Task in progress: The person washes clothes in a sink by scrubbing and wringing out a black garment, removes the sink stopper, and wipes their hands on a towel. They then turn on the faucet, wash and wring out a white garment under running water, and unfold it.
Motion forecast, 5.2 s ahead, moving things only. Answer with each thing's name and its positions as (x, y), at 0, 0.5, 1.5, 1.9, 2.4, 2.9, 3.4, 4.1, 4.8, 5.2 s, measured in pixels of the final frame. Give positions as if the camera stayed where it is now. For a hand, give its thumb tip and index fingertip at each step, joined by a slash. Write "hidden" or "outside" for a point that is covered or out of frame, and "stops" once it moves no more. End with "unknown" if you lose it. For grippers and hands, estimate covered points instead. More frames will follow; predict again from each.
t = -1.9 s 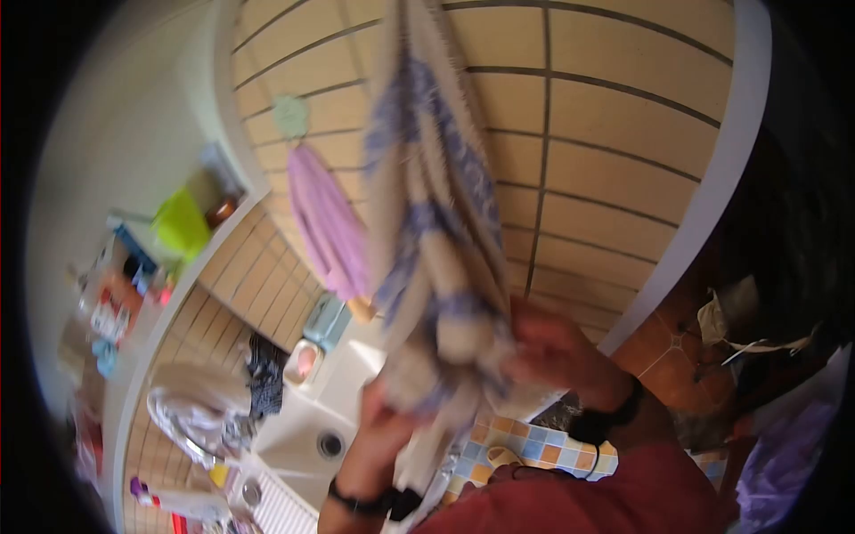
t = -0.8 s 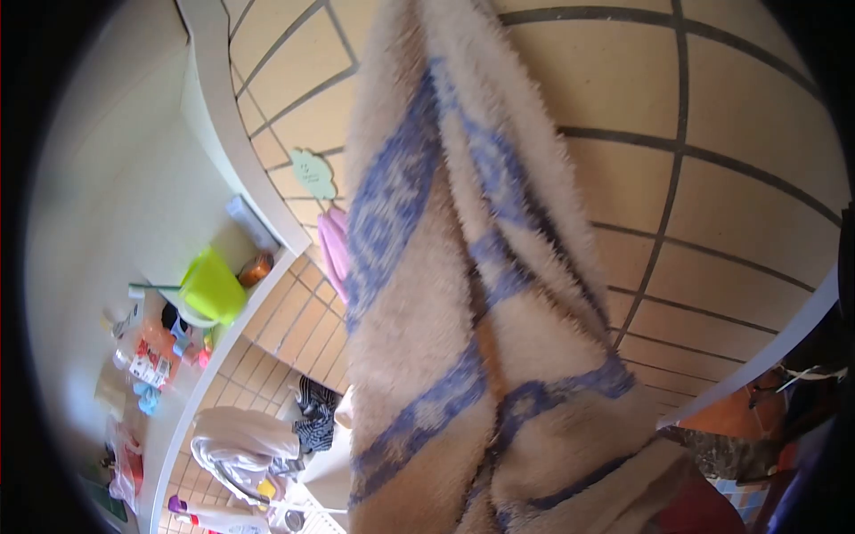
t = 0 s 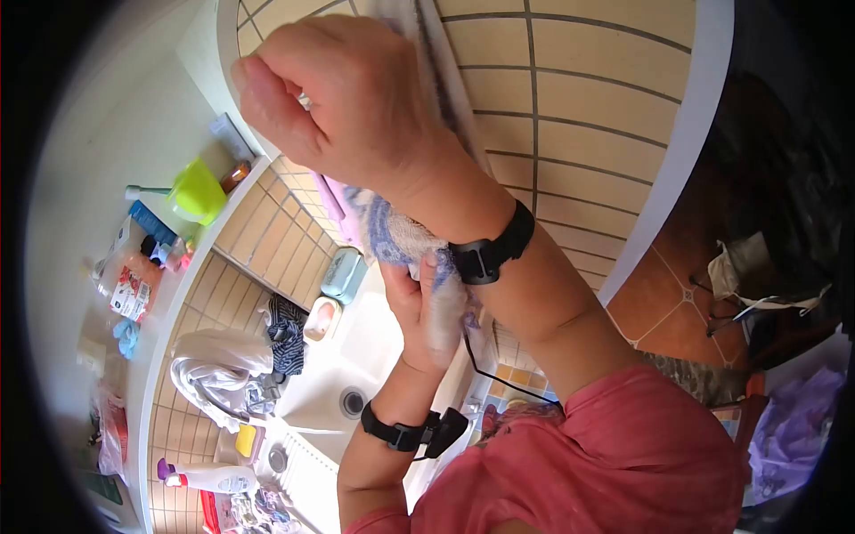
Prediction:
beige towel with blue pattern: (407, 227) (485, 114) (601, 115) (486, 133) (398, 125) (481, 131) (463, 218) (466, 169) stops
left hand: (430, 253)/(405, 216) (424, 258)/(462, 230) (414, 292)/(466, 276) (407, 254)/(442, 247) (429, 216)/(446, 213) (443, 243)/(450, 222) (380, 414)/(382, 401) (288, 457)/(280, 456) (290, 453)/(270, 450) (290, 453)/(273, 452)
right hand: (252, 87)/(297, 94) outside/(217, 12) (487, 235)/(473, 242) (454, 261)/(440, 266) (453, 237)/(433, 244) (471, 191)/(435, 205) (393, 346)/(390, 358) (285, 435)/(298, 441) (397, 423)/(406, 423) (401, 356)/(406, 353)

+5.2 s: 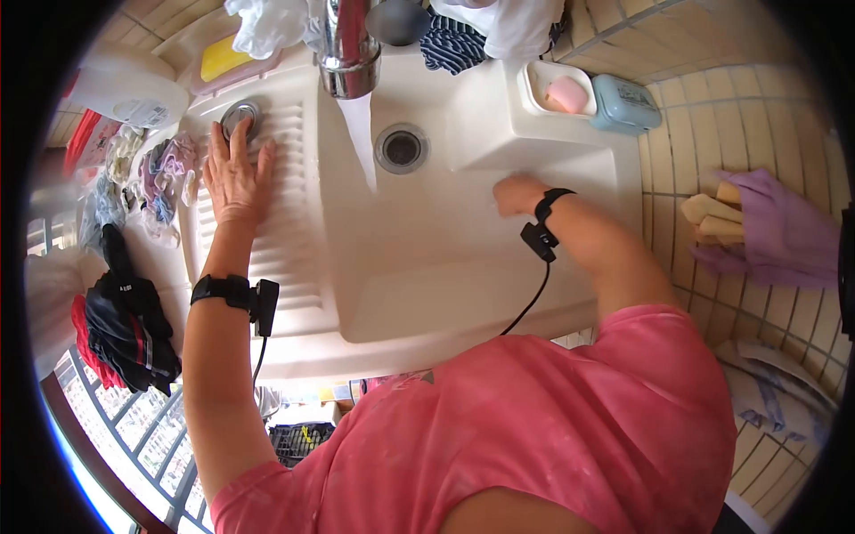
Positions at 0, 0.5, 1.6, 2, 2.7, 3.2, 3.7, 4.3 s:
round metal sink stopper: (240, 120) (294, 124) (401, 153) stops
white garment with pink lettering: (271, 24) (271, 24) (271, 24) (271, 24) (271, 24) hidden (413, 298) (426, 240)
pale lavender-white garment: (508, 23) (508, 23) (508, 23) (508, 23) (508, 23) outside (475, 257) (495, 254)
left hand: (268, 145)/(243, 119) (307, 136)/(281, 103) (338, 201)/(323, 156) (337, 201)/(323, 160) (269, 79)/(268, 67) unknown
right hand: (508, 203)/(511, 203) (489, 199)/(475, 179) (415, 189)/(405, 159) (398, 195)/(402, 149) unknown

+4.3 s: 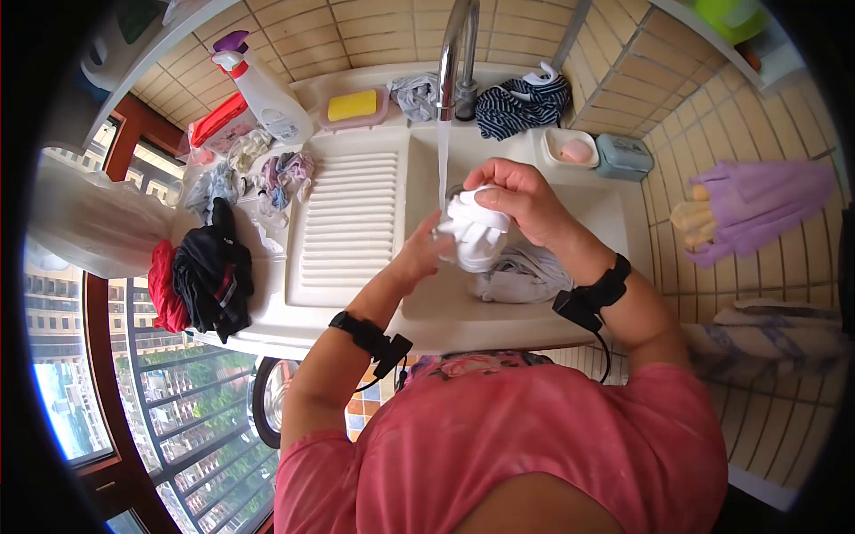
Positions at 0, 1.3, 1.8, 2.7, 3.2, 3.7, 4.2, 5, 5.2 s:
white garment with pink lettering: (474, 230) (411, 233) (336, 240) (446, 216) (391, 225) (295, 258) (278, 282) (340, 263) (349, 251)
left hand: (453, 234)/(443, 224) (381, 196)/(420, 202) (313, 209)/(329, 210) (426, 181)/(428, 191) (369, 191)/(376, 192) (258, 235)/(275, 230) (244, 258)/(259, 253) (339, 284)/(338, 270) (334, 204)/(333, 198)
right hand: (478, 198)/(467, 186) (402, 208)/(404, 211) (328, 203)/(325, 218) (448, 217)/(442, 193) (443, 166)/(424, 183) (355, 249)/(351, 269) (444, 200)/(433, 207) (341, 279)/(341, 267) (345, 208)/(347, 204)

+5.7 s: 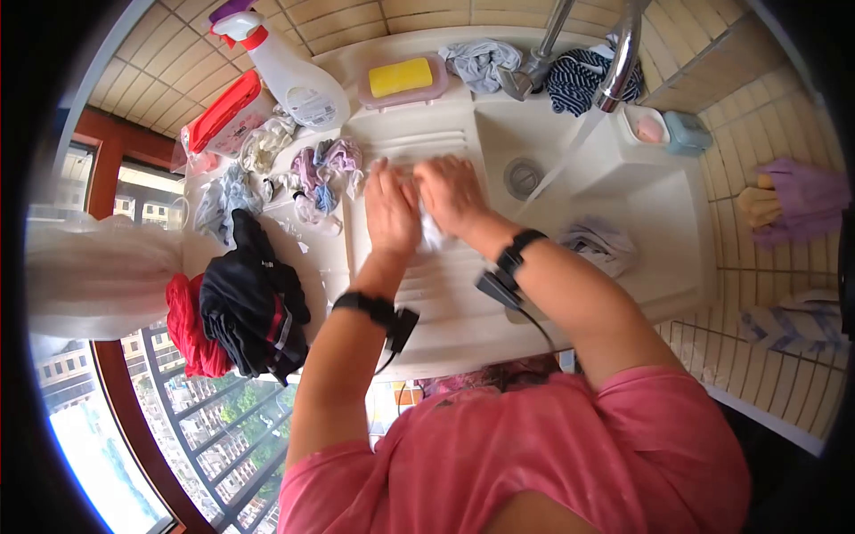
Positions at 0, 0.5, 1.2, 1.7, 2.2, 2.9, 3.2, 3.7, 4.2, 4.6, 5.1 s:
white garment with pink lettering: (426, 220) (412, 194) (437, 270) (447, 279) (447, 281) (421, 203) (439, 232) (559, 233) (559, 196) (526, 213) (545, 227)
left hand: (408, 180)/(399, 172) (407, 181)/(397, 165) (431, 250)/(426, 241) (440, 251)/(436, 243) (444, 256)/(438, 250) (403, 162)/(395, 150) (429, 240)/(417, 214) (514, 220)/(501, 203) (535, 225)/(508, 207) (527, 213)/(509, 223) (520, 208)/(539, 205)
right hand: (423, 183)/(422, 179) (406, 175)/(414, 177) (432, 248)/(438, 242) (443, 248)/(442, 238) (444, 256)/(442, 244) (422, 162)/(416, 149) (458, 244)/(455, 210) (591, 171)/(584, 170) (579, 179)/(575, 159) (536, 215)/(530, 191) (553, 229)/(547, 219)

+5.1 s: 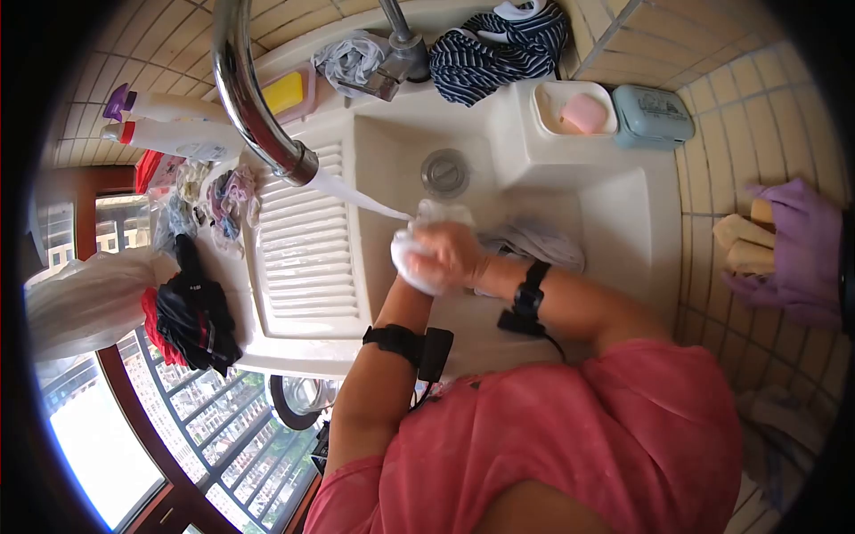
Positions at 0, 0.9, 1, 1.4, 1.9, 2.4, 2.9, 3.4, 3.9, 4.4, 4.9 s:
white garment with pink lettering: (425, 247) (416, 253) (425, 254) (432, 215) (426, 257) (432, 218) (441, 240) (446, 228) (432, 223) (435, 211) (448, 233)
left hand: (411, 219)/(436, 214) (409, 226)/(435, 223) (414, 220)/(432, 214) (408, 240)/(414, 236) (418, 236)/(440, 241) (398, 236)/(405, 230) (444, 257)/(438, 247) (434, 267)/(390, 251) (435, 261)/(402, 247) (405, 267)/(388, 239) (411, 229)/(412, 240)
right hand: (409, 261)/(412, 244) (400, 285)/(406, 269) (407, 237)/(418, 228) (453, 224)/(447, 197) (409, 312)/(411, 292) (453, 171)/(461, 175) (444, 235)/(444, 229) (459, 184)/(463, 162) (436, 225)/(426, 213) (454, 146)/(443, 105) (437, 213)/(440, 191)

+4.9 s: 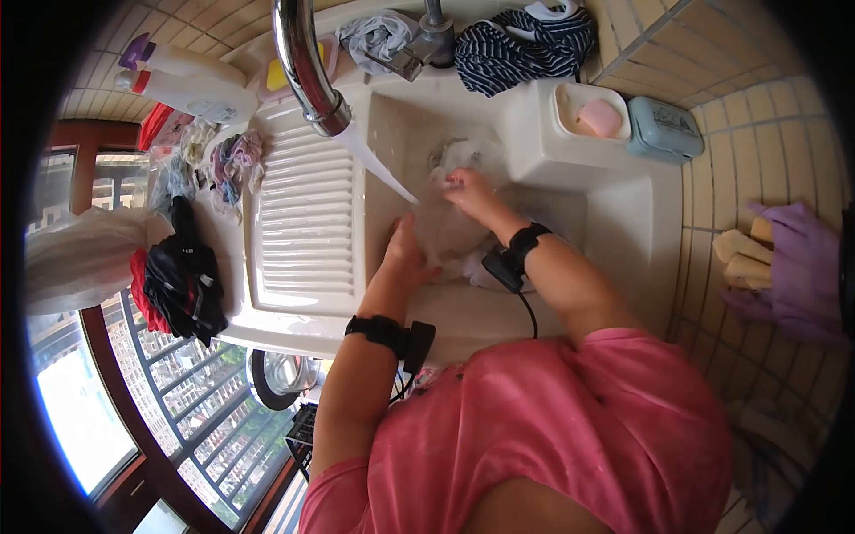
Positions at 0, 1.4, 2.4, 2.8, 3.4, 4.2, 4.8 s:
white garment with pink lettering: (452, 220) (443, 228) (419, 251) (294, 233) (302, 263) (294, 212) (287, 204)
left hand: (416, 211)/(414, 224) (416, 201)/(448, 200) (382, 260)/(395, 210) (280, 233)/(277, 217) (290, 243)/(291, 239) (268, 168)/(267, 160) (275, 188)/(248, 171)
right hand: (442, 199)/(447, 178) (437, 193)/(450, 185) (463, 215)/(434, 221) (295, 221)/(306, 215) (305, 244)/(303, 234) (280, 172)/(284, 171) (286, 183)/(295, 166)

